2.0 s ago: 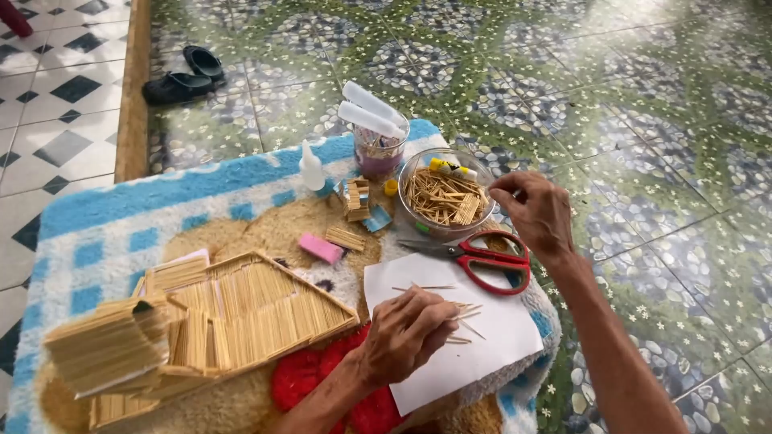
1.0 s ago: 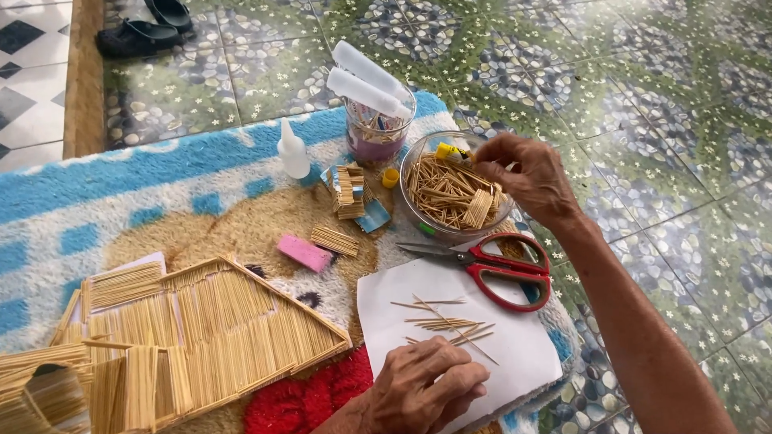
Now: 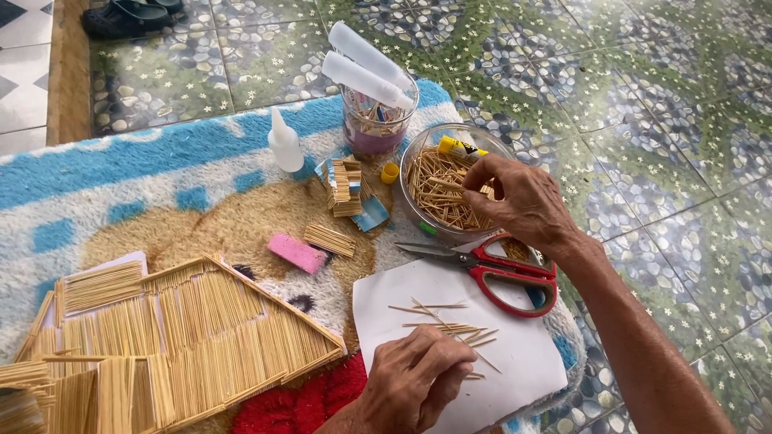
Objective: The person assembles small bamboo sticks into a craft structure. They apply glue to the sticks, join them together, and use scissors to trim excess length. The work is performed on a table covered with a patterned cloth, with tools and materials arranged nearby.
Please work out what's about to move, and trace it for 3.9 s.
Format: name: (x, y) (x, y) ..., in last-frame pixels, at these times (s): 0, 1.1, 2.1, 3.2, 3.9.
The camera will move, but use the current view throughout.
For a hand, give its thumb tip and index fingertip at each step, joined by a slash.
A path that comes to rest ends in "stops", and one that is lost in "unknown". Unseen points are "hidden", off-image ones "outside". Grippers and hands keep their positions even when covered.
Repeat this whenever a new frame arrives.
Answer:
thin bamboo stick: hidden hidden (464, 203) (449, 290) (451, 292)
left hand: (464, 362)/(470, 359) (438, 323)/(445, 310) (445, 329)/(456, 323) (430, 316)/(436, 309) (435, 316)/(441, 308)
right hand: (472, 196)/(470, 193) (470, 328)/(470, 319) (482, 213)/(482, 207) (461, 292)/(457, 278) (482, 175)/(481, 174)

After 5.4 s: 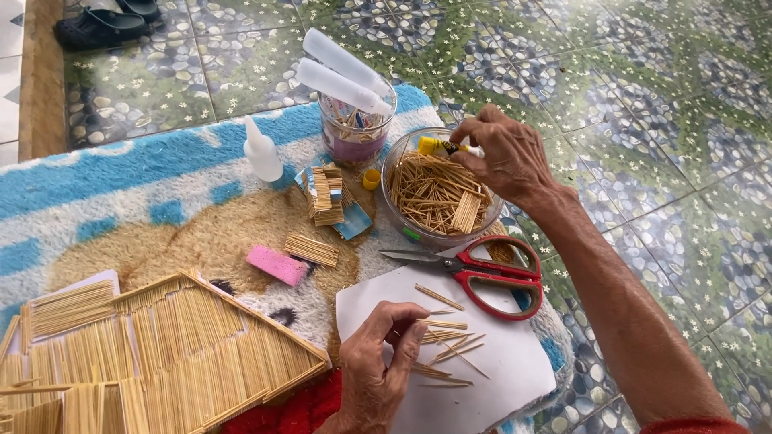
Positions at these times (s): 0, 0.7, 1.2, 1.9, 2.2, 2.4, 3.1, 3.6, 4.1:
yellow glue stick: (444, 147) (420, 165) (404, 176) (414, 172) (410, 179) (411, 178) (421, 165) (421, 147) (411, 151)
right hand: (458, 155)/(458, 143) (434, 144)/(427, 144) (428, 157)/(411, 148) (426, 149)/(438, 147) (409, 156)/(425, 151) (405, 158)/(423, 147) (417, 153)/(432, 131) (414, 145)/(425, 127) (408, 144)/(416, 130)

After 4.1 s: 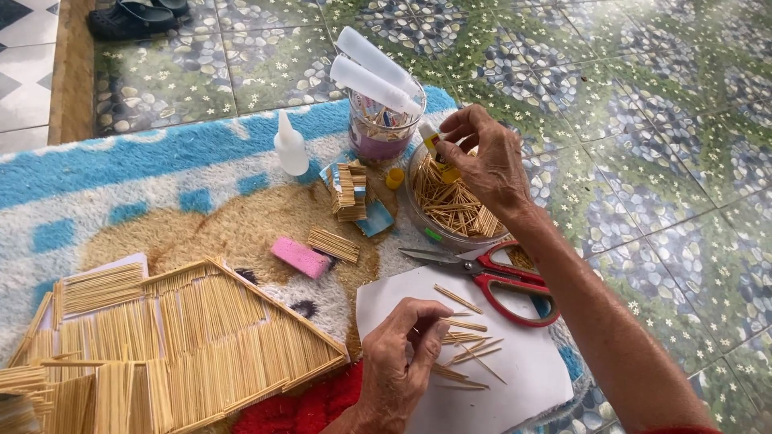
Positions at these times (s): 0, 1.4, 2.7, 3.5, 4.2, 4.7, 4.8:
right hand: (436, 145)/(444, 131) (505, 167)/(503, 177) (534, 179)/(539, 170) (501, 186)/(498, 183) (498, 164)/(498, 164) (492, 148)/(476, 150) (489, 152)/(479, 150)

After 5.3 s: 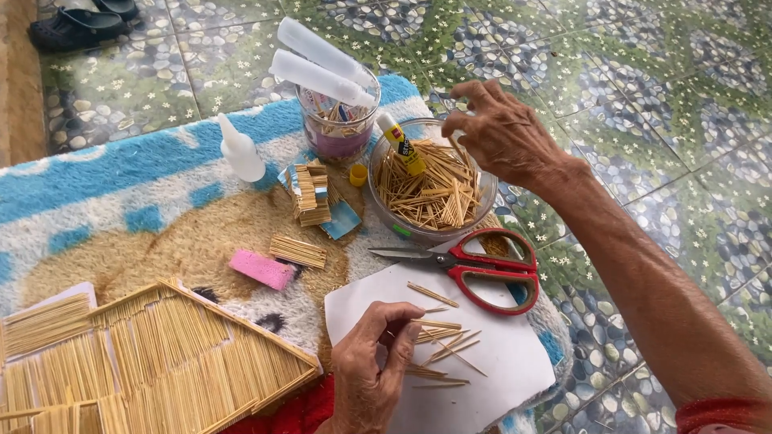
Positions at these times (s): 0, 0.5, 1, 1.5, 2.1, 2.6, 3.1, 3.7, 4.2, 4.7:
thin bamboo stick: (458, 149) (471, 149) (446, 294) hidden hidden hidden hidden hidden hidden hidden
left hand: (416, 324)/(420, 317) (417, 325)/(421, 318) (413, 324)/(415, 309) (408, 322)/(409, 305) (412, 321)/(412, 298) (413, 322)/(413, 311) (416, 328)/(419, 301) (417, 327)/(417, 298) (413, 319)/(423, 311) (412, 316)/(422, 312)
right hand: (460, 133)/(451, 135) (488, 127)/(482, 133) (484, 300)/(484, 294) (449, 330)/(449, 318) (451, 335)/(446, 315) (458, 343)/(459, 307) (472, 322)/(470, 306) (462, 323)/(465, 306) (478, 178)/(472, 176) (438, 163)/(457, 167)

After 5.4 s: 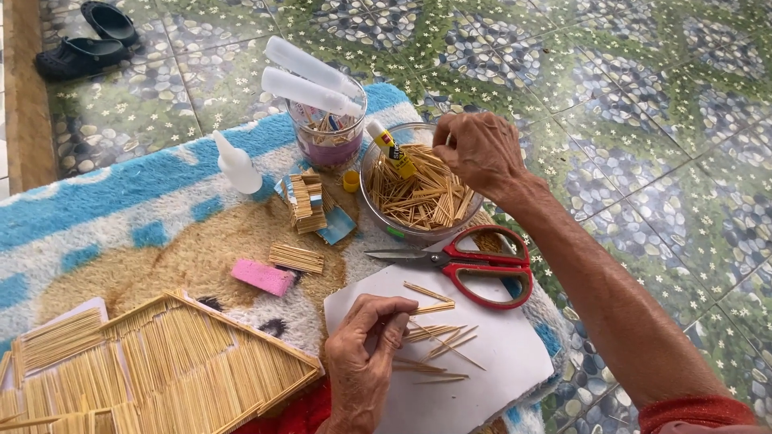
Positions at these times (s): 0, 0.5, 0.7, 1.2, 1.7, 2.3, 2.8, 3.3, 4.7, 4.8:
yellow glue stick: (391, 149) (391, 149) (391, 149) (399, 132) (253, 199) stops
small bundle of bamboo sticks: (432, 309) (432, 307) (430, 307) (426, 309) (421, 316) (416, 320) (424, 314) (426, 311) stops
thin bamboo stick: hidden hidden hidden hidden hidden hidden hidden hidden (442, 170) (456, 194)
left hand: (405, 313)/(414, 305) (404, 314)/(412, 304) (403, 313)/(413, 305) (402, 312)/(408, 307) (400, 317)/(401, 310) (396, 319)/(398, 311) (401, 317)/(407, 315) (402, 314)/(410, 307) stops
right hand: (442, 145)/(442, 155) (424, 156)/(426, 161) (430, 138)/(426, 151) (395, 144)/(399, 136) (248, 213)/(240, 194) (242, 216)/(241, 200) (401, 149)/(402, 150) (416, 140)/(399, 142) (438, 164)/(432, 155) (440, 172)/(435, 165)

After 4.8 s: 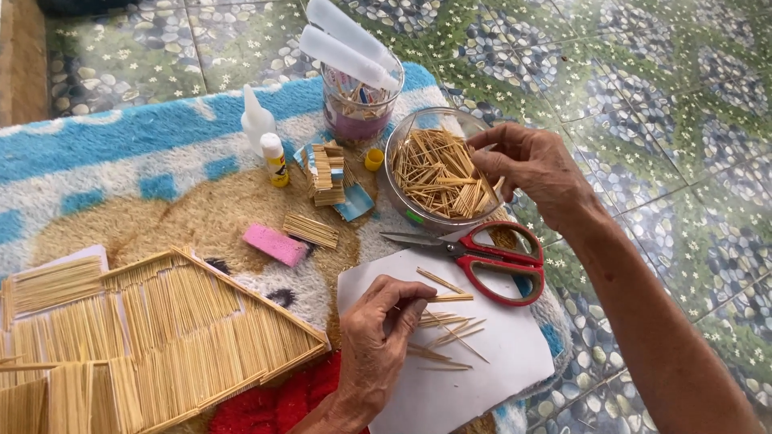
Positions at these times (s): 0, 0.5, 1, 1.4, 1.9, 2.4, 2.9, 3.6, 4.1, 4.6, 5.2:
small bundle of bamboo sticks: (450, 298) (451, 298) (442, 295) (445, 298) (454, 301) (450, 301) (479, 353) outside outside outside outside
thin bamboo stick: (487, 186) (495, 196) (501, 223) (453, 290) hidden hidden hidden hidden hidden hidden hidden
left hand: (425, 298)/(432, 293) (426, 300)/(432, 293) (423, 298)/(426, 285) (426, 305)/(422, 274) (424, 301)/(424, 292) (423, 302)/(425, 288) (413, 346)/(434, 314) outside outside unknown
right hand: (475, 161)/(469, 153) (488, 170)/(492, 159) (516, 206)/(525, 194) (473, 295)/(492, 279) (474, 315)/(485, 290) (480, 309)/(486, 293) (509, 358)/(513, 343) outside outside outside outside

